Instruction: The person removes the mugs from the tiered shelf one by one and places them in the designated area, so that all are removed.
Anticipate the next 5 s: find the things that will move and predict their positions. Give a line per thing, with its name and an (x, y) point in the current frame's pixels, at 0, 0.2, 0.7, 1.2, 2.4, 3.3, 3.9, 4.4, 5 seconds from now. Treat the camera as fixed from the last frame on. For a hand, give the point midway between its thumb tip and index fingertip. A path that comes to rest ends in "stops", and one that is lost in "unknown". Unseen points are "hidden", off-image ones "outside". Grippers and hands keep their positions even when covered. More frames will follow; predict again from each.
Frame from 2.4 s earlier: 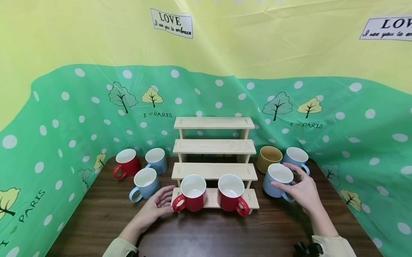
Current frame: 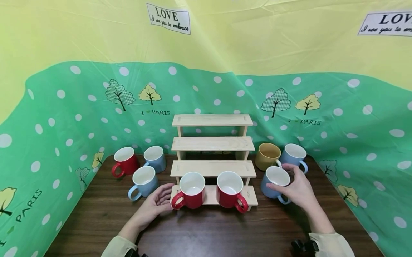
red mug with white inside: (229, 190) (229, 190) (229, 190) (229, 190) (229, 190) (229, 189) (232, 189) (242, 184) (260, 176)
right hand: (283, 175) (283, 174) (278, 171) (263, 172) (237, 184) (235, 184) (237, 185) (248, 178) (268, 170)

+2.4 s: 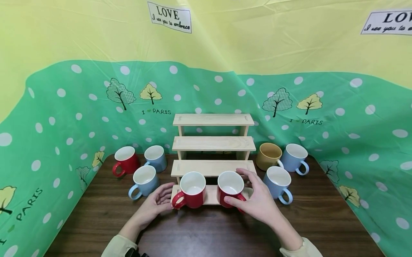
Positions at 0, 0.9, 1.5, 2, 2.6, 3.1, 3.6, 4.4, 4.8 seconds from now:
red mug with white inside: (230, 189) (230, 189) (232, 189) (243, 184) (261, 176) (272, 171) (282, 169) (307, 167) (311, 169)
right hand: (238, 184) (236, 184) (238, 184) (249, 178) (269, 170) (281, 165) (292, 162) (317, 158) (322, 162)

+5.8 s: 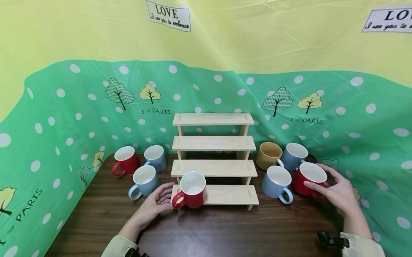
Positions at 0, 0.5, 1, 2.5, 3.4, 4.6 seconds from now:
right hand: (320, 173) (319, 174) (318, 176) (305, 170) (258, 191) (256, 194)

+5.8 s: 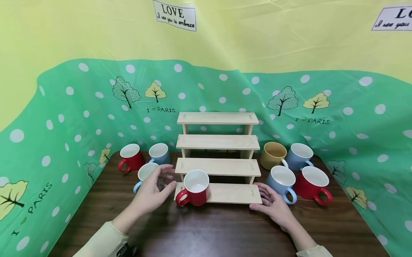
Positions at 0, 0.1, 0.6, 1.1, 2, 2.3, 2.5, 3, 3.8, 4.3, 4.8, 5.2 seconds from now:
red mug with white inside: (196, 188) (196, 188) (196, 188) (196, 188) (196, 187) (197, 187) (197, 187) (196, 188) (186, 180) (174, 174) (149, 161) (129, 158)
left hand: (181, 176) (182, 177) (195, 180) (199, 181) (206, 183) (207, 183) (207, 184) (207, 184) (196, 176) (182, 170) (157, 156) (135, 151)

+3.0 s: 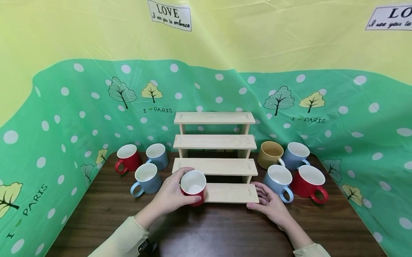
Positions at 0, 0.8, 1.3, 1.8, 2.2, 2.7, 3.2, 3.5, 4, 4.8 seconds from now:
red mug with white inside: (193, 188) (183, 180) (170, 175) (145, 161) (125, 158) (109, 161) (105, 168) (107, 174) (113, 177) (115, 181)
left hand: (204, 184) (193, 176) (179, 170) (154, 156) (131, 151) (114, 155) (111, 162) (113, 167) (118, 171) (121, 176)

